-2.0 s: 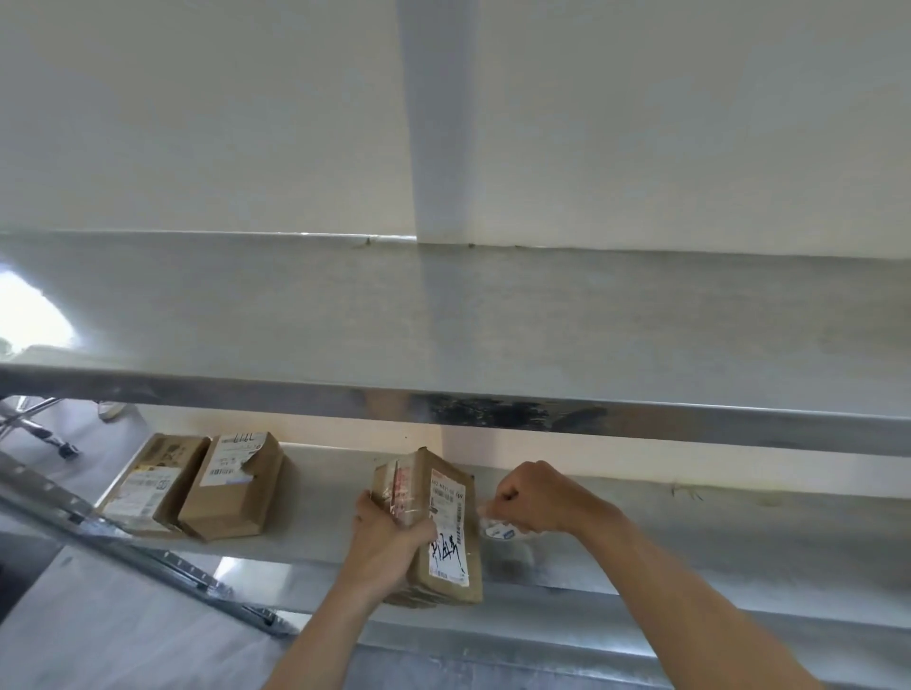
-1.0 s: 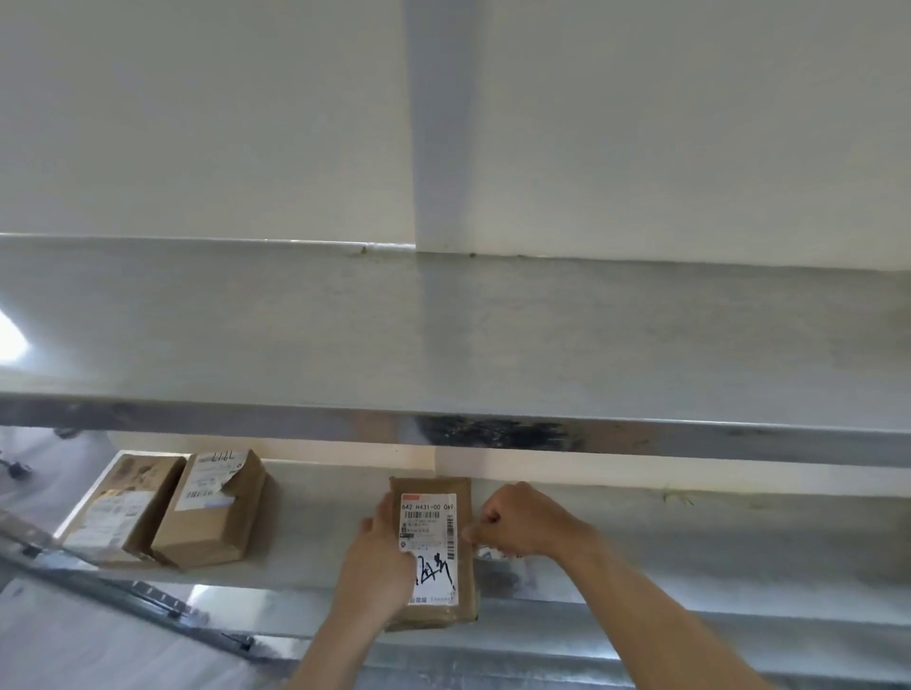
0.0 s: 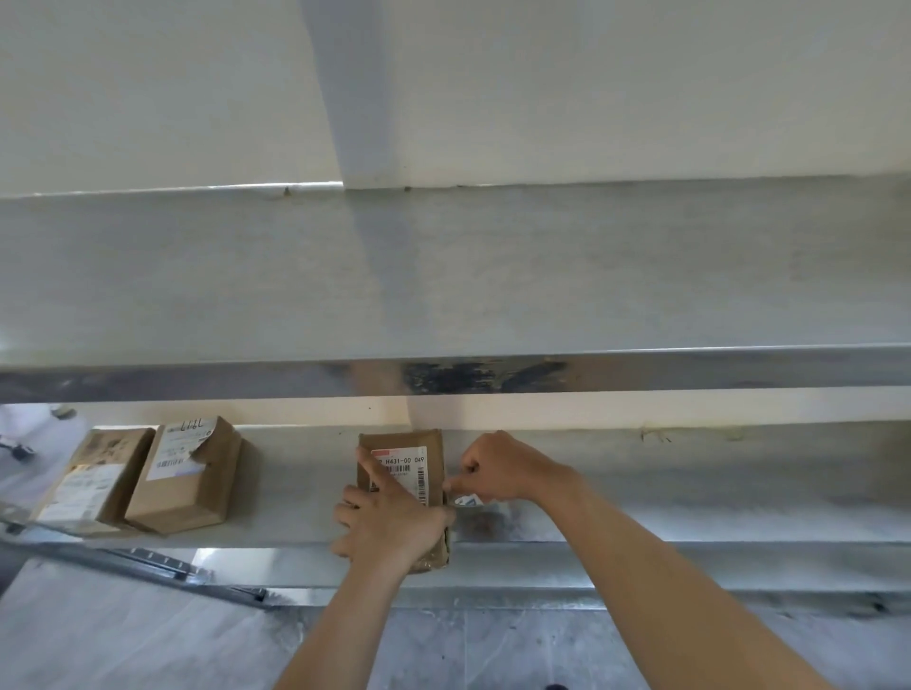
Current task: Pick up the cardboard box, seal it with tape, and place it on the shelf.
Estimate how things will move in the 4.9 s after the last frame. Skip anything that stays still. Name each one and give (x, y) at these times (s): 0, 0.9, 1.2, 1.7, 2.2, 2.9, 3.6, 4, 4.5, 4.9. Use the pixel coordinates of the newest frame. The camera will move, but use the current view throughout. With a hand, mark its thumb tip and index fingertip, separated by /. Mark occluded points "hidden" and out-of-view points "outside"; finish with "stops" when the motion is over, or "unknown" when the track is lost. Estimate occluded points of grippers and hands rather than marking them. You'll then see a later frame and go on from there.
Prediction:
cardboard box with scribbled shipping label: (404, 498) (396, 500) (386, 498) (383, 496) (401, 492) (375, 493) (403, 491) (441, 492) stops
roll of clear tape: (471, 499) (469, 506) (450, 495) (477, 491) (479, 492) (436, 496) (500, 487) (523, 488) (506, 487) (478, 490)
left hand: (458, 506)/(352, 446) (437, 554)/(340, 489) (418, 553)/(325, 500) (418, 540)/(341, 510) (409, 544)/(386, 509) (413, 520)/(370, 475) (429, 505)/(361, 470) (445, 502)/(394, 474) (425, 505)/(381, 474) (429, 484)/(423, 431)
right hand: (444, 485)/(481, 489) (440, 492)/(472, 502) (422, 482)/(454, 491) (451, 472)/(488, 485) (451, 476)/(487, 488) (405, 476)/(439, 490) (470, 463)/(507, 481) (485, 464)/(522, 480) (465, 464)/(504, 473) (451, 470)/(483, 471)

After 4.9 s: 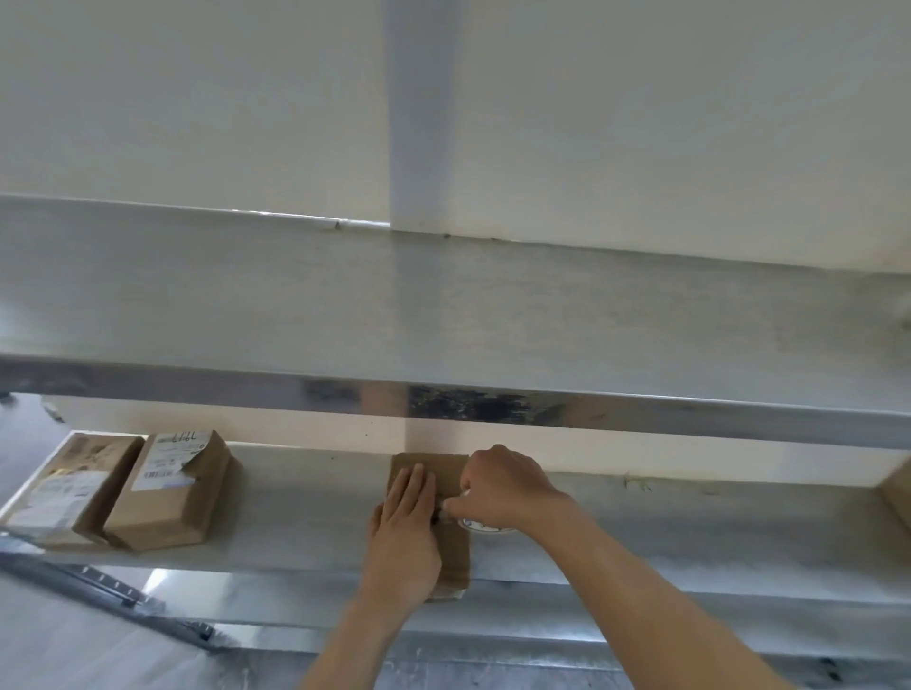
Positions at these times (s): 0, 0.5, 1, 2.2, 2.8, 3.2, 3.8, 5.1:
cardboard box with scribbled shipping label: (431, 525) (436, 526) (440, 525) (446, 539) stops
roll of clear tape: (478, 522) (492, 530) (498, 526) (526, 510) (538, 502) stops
black thread snips: (576, 549) (576, 549) (576, 549) (576, 549) (576, 549) (568, 542) (514, 591) (496, 537)
left hand: (426, 514)/(423, 460) (431, 495)/(417, 459) (439, 500)/(418, 459) (556, 501)/(531, 515) (537, 500)/(527, 515) stops
right hand: (452, 501)/(485, 504) (473, 509)/(505, 522) (475, 516)/(509, 528) (536, 504)/(530, 491) (590, 528)/(592, 505) (580, 554)/(586, 555) (506, 593)/(512, 620) (502, 549)/(490, 566)

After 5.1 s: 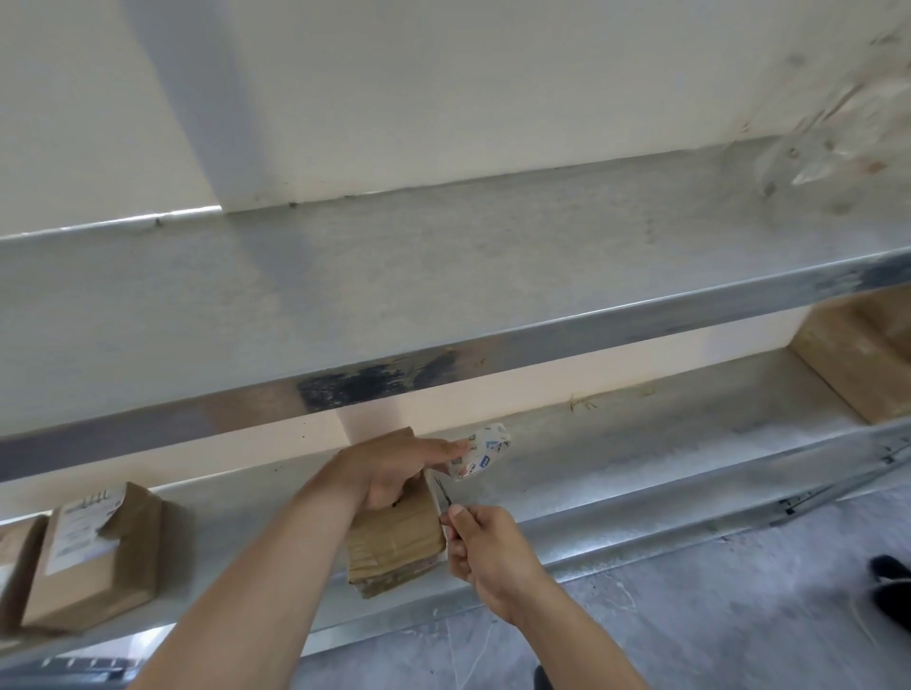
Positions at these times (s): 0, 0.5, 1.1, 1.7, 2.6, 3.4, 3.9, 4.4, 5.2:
cardboard box with scribbled shipping label: (394, 519) (394, 519) (394, 519) (394, 519) (394, 519) (394, 519) (394, 519) (394, 519) (373, 512)
roll of clear tape: (480, 450) (480, 447) (466, 455) (467, 454) (489, 453) (492, 468) (525, 430) (544, 420) (537, 438)
black thread snips: (446, 499) (465, 508) hidden hidden hidden hidden (549, 491) stops
left hand: (478, 447)/(476, 469) (477, 446)/(476, 466) (473, 447)/(472, 461) (448, 486)/(459, 469) (446, 458)/(451, 451) (435, 482)/(445, 475) (417, 454)/(417, 472) (335, 486)/(322, 478) (350, 524)/(314, 479)
right hand: (455, 508)/(446, 528) (476, 517)/(464, 543) (485, 453)/(455, 412) (455, 456)/(486, 443) (488, 462)/(506, 469) (506, 461)/(512, 474) (518, 439)/(517, 447) (534, 453)/(533, 443) (424, 493)/(425, 460)

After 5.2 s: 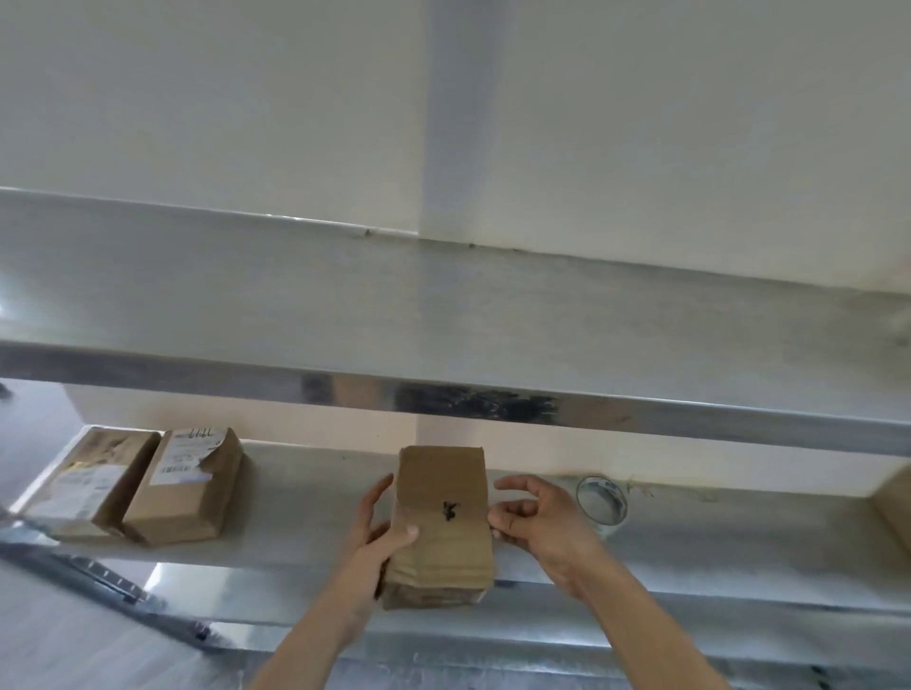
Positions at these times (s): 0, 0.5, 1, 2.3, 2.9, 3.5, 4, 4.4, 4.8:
cardboard box with scribbled shipping label: (440, 525) (413, 540) (496, 577) outside outside outside outside outside hidden
left hand: (419, 528)/(396, 477) (390, 532)/(362, 476) (472, 586)/(453, 507) outside outside outside outside outside outside/(718, 661)
right hand: (490, 523)/(496, 493) (479, 533)/(474, 536) (565, 591)/(562, 599) outside outside outside outside outside outside/(860, 587)

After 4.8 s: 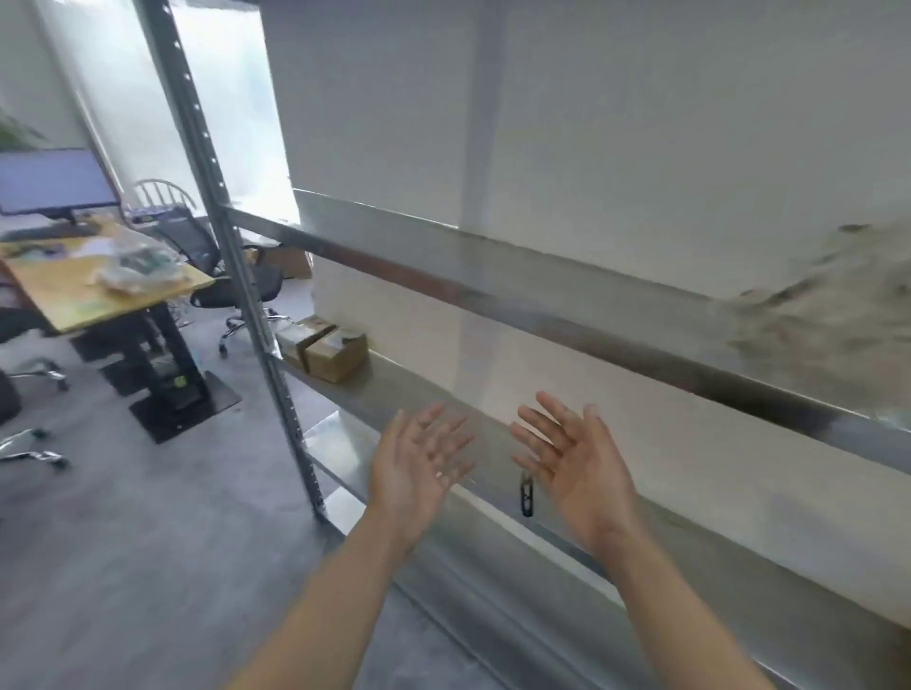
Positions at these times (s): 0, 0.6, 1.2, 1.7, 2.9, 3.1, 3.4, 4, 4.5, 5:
cardboard box with torn white label: (337, 354) (337, 354) (337, 354) (332, 353) (413, 376) (435, 388) (438, 386) (421, 389) (448, 423) (451, 437)
left hand: (408, 410)/(449, 405) (269, 345)/(297, 345) (287, 309)/(305, 318) (300, 322)/(312, 322) (379, 361)/(388, 358) (400, 364)/(413, 363) (397, 361)/(418, 368) (387, 342)/(410, 360) (422, 393)/(437, 403) (420, 399)/(434, 409)
right hand: (581, 404)/(532, 399) (385, 342)/(360, 341) (364, 326)/(352, 326) (339, 318)/(337, 325) (411, 344)/(415, 352) (450, 369)/(450, 362) (447, 369)/(452, 361) (435, 390)/(442, 365) (466, 402)/(468, 394) (477, 422)/(476, 421)

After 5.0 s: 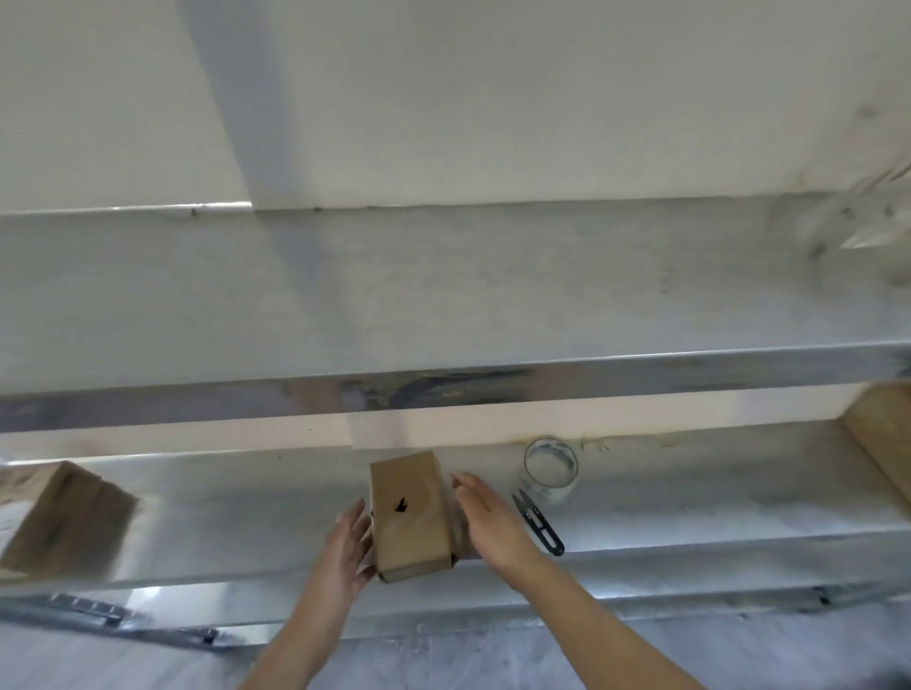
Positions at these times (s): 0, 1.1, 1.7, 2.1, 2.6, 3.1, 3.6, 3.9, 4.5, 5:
cardboard box with torn white label: (411, 515) (405, 526) (405, 526) (405, 526) (405, 526) (405, 526) (404, 511) (407, 511) (408, 498) (376, 516)
roll of clear tape: (549, 468) (447, 471) (435, 505) (443, 492) (475, 489) (480, 502) (463, 508) (461, 509) (459, 507) (483, 507)
left hand: (344, 509)/(366, 496) (404, 466)/(400, 439) (389, 473)/(403, 476) (361, 479)/(373, 485) (331, 509)/(340, 516) (358, 516)/(362, 515) (375, 504)/(379, 524) (399, 487)/(380, 513) (449, 517)/(357, 471) (415, 539)/(354, 493)
right hand: (452, 489)/(439, 479) (463, 504)/(456, 496) (446, 536)/(451, 527) (421, 499)/(464, 512) (432, 478)/(471, 484) (443, 489)/(474, 496) (438, 492)/(462, 505) (438, 490)/(459, 507) (437, 493)/(470, 501) (449, 490)/(486, 501)

